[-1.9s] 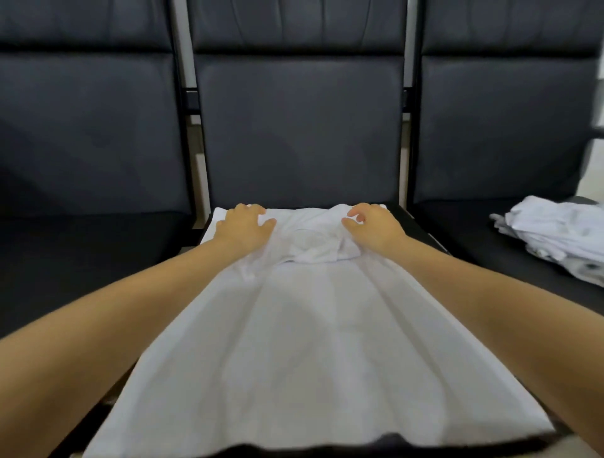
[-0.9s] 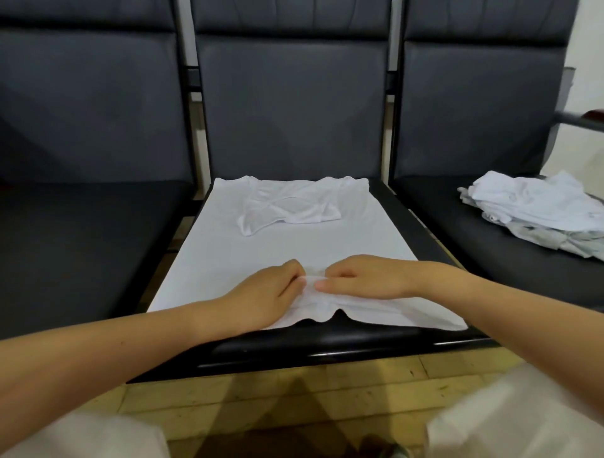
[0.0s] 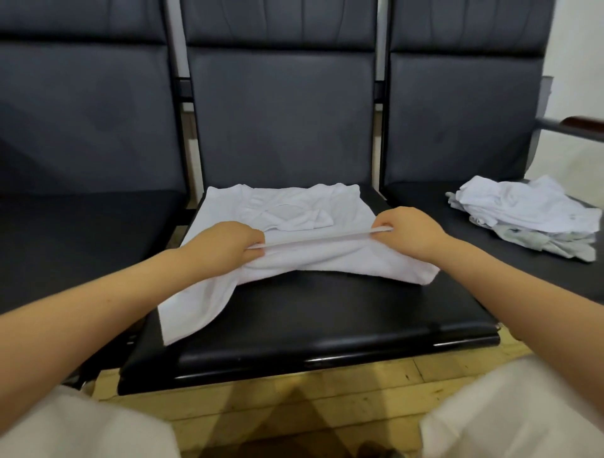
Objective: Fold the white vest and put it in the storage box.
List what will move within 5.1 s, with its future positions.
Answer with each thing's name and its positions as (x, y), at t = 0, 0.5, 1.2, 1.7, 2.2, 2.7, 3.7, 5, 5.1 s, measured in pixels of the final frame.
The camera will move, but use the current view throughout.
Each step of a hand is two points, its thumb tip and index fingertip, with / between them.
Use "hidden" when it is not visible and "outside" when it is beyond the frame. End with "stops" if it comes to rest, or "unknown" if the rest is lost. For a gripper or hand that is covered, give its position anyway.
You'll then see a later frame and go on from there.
white vest: (297, 244) (301, 236) (298, 261) (305, 240) (310, 246) (315, 255) (310, 254) (308, 250) (312, 248)
left hand: (263, 248)/(251, 253) (212, 233)/(214, 247) (179, 222)/(189, 227) (204, 177)/(200, 183) (281, 243)/(280, 230) (271, 249)/(273, 249) (303, 245)/(298, 236) (283, 237)/(271, 255) (286, 235)/(277, 252)
right hand: (376, 229)/(373, 237) (402, 212)/(390, 218) (412, 214)/(409, 220) (406, 200)/(402, 217) (376, 232)/(399, 234) (404, 208)/(400, 210) (345, 238)/(349, 240) (309, 246)/(319, 244) (315, 240)/(316, 235)

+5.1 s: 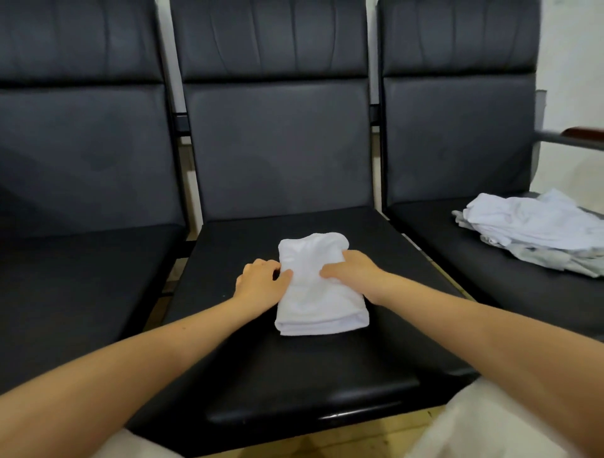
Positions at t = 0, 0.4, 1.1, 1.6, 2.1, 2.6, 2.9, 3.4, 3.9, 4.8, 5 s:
white vest: (316, 283) (328, 254) (150, 152) outside hidden hidden hidden hidden hidden hidden hidden
white vest: (534, 221) (534, 221) (534, 221) (534, 221) (534, 221) (534, 221) (534, 221) (534, 221) (534, 221) (526, 217) (538, 196)
left hand: (288, 268)/(279, 287) (290, 225)/(318, 249) (111, 94)/(139, 119) outside unknown
right hand: (319, 273)/(320, 267) (327, 226)/(322, 222) (202, 193)/(198, 199) (26, 279)/(54, 281) outside outside outside outside (401, 222)/(395, 228) (510, 234)/(520, 231) (541, 177)/(537, 194)

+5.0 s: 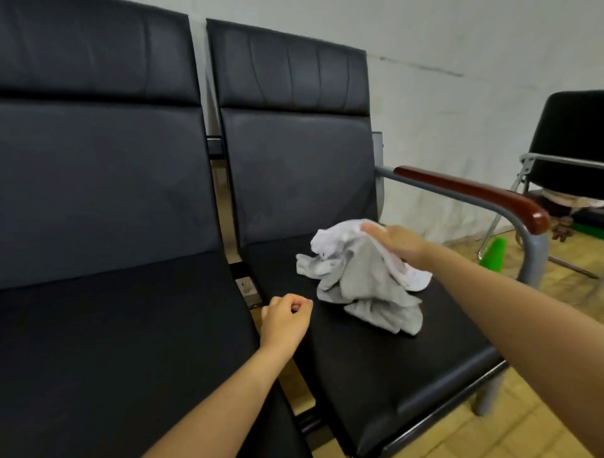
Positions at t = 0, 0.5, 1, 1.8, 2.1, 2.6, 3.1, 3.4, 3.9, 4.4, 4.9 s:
white vest: (363, 241) (399, 201) (66, 25) (38, 408) (22, 427) (5, 412) (40, 385) (61, 400) (71, 400) (35, 379) outside
left hand: (306, 298)/(311, 304) (299, 259)/(306, 273) outside/(97, 58) outside outside outside outside outside outside outside unknown
right hand: (359, 224)/(365, 237) (414, 120)/(407, 133) outside (135, 312)/(142, 319) outside (30, 304)/(17, 308) (131, 269)/(124, 263) (120, 318)/(118, 316) (126, 349)/(135, 349) (137, 270)/(126, 273) outside

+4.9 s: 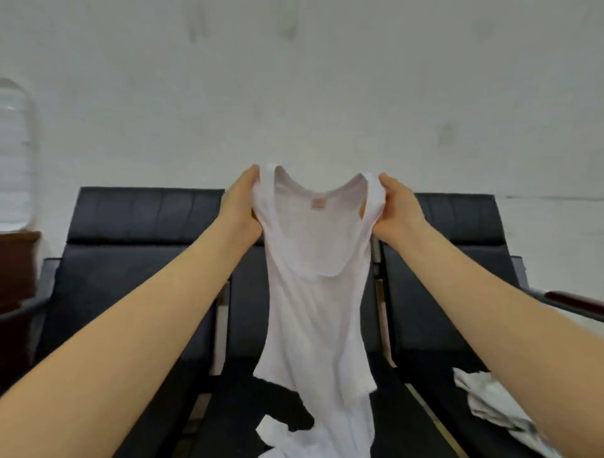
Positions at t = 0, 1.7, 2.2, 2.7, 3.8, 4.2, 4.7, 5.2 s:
white vest: (316, 312) outside outside (290, 446) (296, 446) (315, 440) (320, 449) outside
left hand: (261, 167)/(269, 171) (265, 378)/(252, 383) (238, 441)/(230, 455) (199, 409)/(203, 409) outside (202, 407)/(207, 406) (244, 456)/(237, 450) (200, 427)/(204, 432)
right hand: (377, 177)/(365, 176) (348, 382)/(350, 392) (337, 457)/(360, 452) (400, 399)/(395, 397) (346, 455)/outside (420, 401)/(421, 399) (415, 445)/(422, 449) (432, 414)/(426, 418)

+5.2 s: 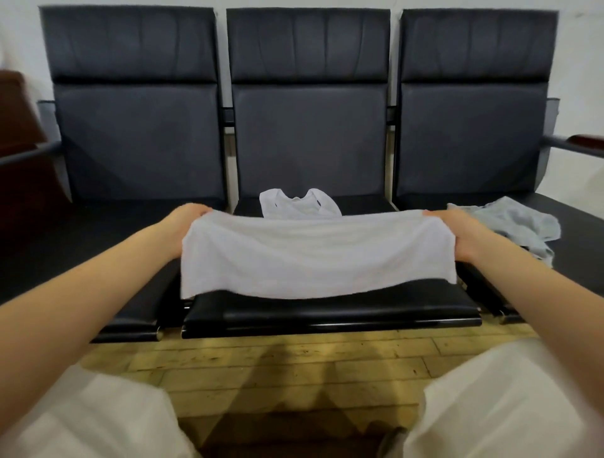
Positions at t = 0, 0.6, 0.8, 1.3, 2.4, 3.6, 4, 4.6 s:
white vest: (316, 250) (308, 290) (309, 288) (309, 287) (306, 265) (308, 301) (308, 285) (309, 274)
left hand: (218, 218)/(222, 221) (237, 236)/(226, 248) (247, 234)/(230, 233) (242, 228)/(236, 232) (273, 184)/(274, 189) (277, 238)/(260, 214) (271, 218)/(263, 228) (278, 201)/(262, 190)
right hand: (419, 215)/(412, 221) (392, 240)/(402, 252) (381, 235)/(393, 242) (384, 228)/(392, 228) (309, 191)/(315, 195) (336, 237)/(357, 228) (338, 220)/(348, 226) (334, 200)/(340, 196)

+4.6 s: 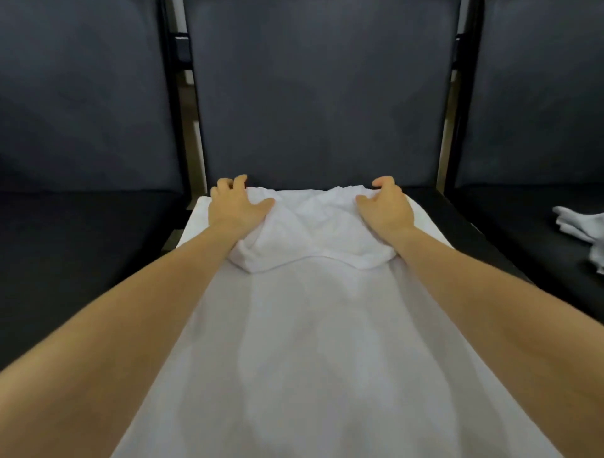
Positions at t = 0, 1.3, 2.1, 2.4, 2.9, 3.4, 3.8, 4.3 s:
white vest: (319, 321) (326, 354) (321, 290) (335, 312) (335, 343) (330, 278) (333, 286) (343, 288)
left hand: (269, 197)/(243, 177) outside/(309, 445) (208, 289)/(171, 327) (194, 299)/(196, 322) (180, 281)/(146, 317) (204, 192)/(196, 207) (203, 221)/(204, 201) (303, 310)/(295, 272)
right hand: (362, 197)/(371, 188) outside (506, 249)/(486, 256) (534, 288)/(494, 308) (536, 289)/(523, 302) (481, 207)/(487, 227) (449, 225)/(481, 228) (482, 252)/(487, 257)

